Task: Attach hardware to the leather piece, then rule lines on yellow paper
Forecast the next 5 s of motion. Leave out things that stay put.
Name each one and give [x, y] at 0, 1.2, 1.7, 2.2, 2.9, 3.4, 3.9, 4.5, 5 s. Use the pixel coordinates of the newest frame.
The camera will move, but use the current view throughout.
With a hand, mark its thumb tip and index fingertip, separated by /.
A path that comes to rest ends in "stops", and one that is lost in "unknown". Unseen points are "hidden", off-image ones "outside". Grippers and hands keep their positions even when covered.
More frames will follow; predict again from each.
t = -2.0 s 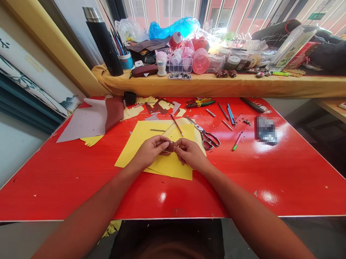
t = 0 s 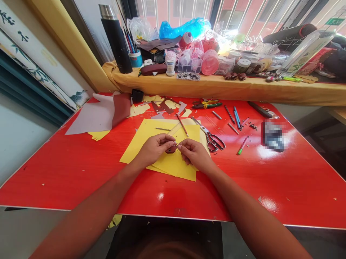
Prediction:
left hand: [177, 142]/[174, 141] [177, 145]/[179, 143] [178, 145]/[179, 142] [169, 138]/[166, 139] [170, 143]/[168, 141] [170, 142]/[164, 146] stops

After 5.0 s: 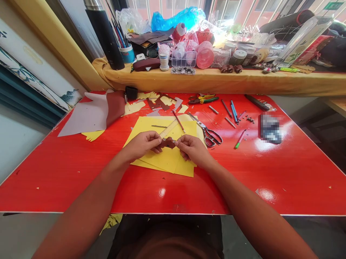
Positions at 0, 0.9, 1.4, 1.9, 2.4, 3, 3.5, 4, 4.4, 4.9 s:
left hand: [165, 139]/[161, 143] [167, 142]/[166, 135] [174, 150]/[174, 140] [173, 149]/[174, 142] [172, 144]/[170, 136] [171, 141]/[168, 142] [168, 136]/[165, 139] stops
right hand: [173, 142]/[179, 146] [173, 142]/[179, 146] [172, 143]/[178, 147] [171, 144]/[178, 147] [172, 143]/[177, 147] [172, 143]/[177, 147] [173, 140]/[178, 145] [173, 141]/[177, 145] [174, 139]/[176, 143] [173, 141]/[173, 142]

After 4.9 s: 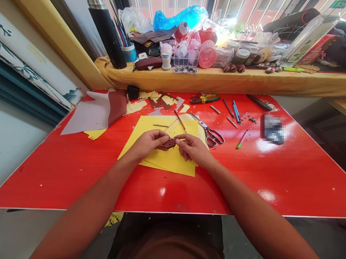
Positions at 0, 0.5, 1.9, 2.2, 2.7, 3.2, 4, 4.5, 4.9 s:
small brown leather piece: [169, 143] [169, 144] [168, 144] [167, 141] [180, 122] [210, 85] [210, 70] [213, 69] [216, 68]
left hand: [172, 137]/[168, 139] [171, 137]/[169, 141] [171, 136]/[168, 139] [168, 133]/[166, 137] [185, 114]/[179, 119] [222, 80]/[214, 84] [218, 60]/[214, 65] unknown
right hand: [174, 140]/[174, 142] [174, 141]/[177, 145] [175, 139]/[179, 146] [176, 138]/[180, 144] [171, 145]/[172, 150] [171, 151]/[169, 152] stops

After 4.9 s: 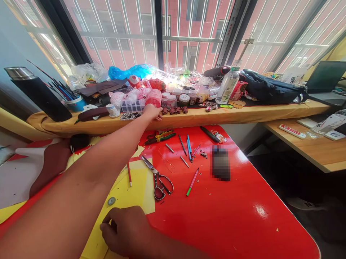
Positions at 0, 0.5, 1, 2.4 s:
left hand: [165, 108]/[163, 109] [154, 160]/[155, 159] [106, 191]/[109, 189] [128, 179]/[134, 173]

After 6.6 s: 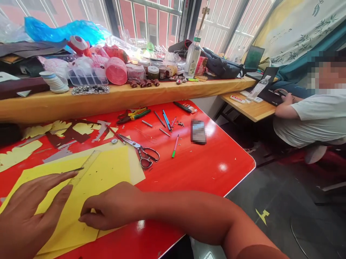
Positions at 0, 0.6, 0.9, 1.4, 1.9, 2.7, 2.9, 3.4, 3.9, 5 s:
clear plastic ruler: [83, 170] [83, 170] [83, 170] [83, 170] [83, 170] [83, 170] [72, 187] [87, 178] [89, 176] [119, 176]
right hand: [78, 224]/[84, 217] [79, 216]/[84, 207] [77, 218]/[84, 207] [86, 213]/[86, 208] [82, 215]/[87, 209] [86, 206]/[90, 206] [93, 190]/[98, 194] [90, 192]/[99, 196] [90, 191]/[100, 195] [99, 169]/[113, 179]

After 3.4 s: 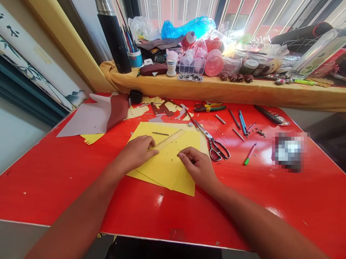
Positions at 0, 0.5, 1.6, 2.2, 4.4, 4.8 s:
clear plastic ruler: [165, 142] [168, 142] [190, 153] [188, 153] [192, 148] [182, 139]
left hand: [158, 150]/[152, 148] [158, 149]/[152, 149] [171, 161]/[170, 159] [171, 160]/[170, 161] outside [166, 140]/[170, 145]
right hand: [179, 153]/[180, 160] [180, 153]/[181, 160] [191, 140]/[194, 154] [189, 142]/[189, 154] [197, 136]/[199, 148] [196, 138]/[191, 144]

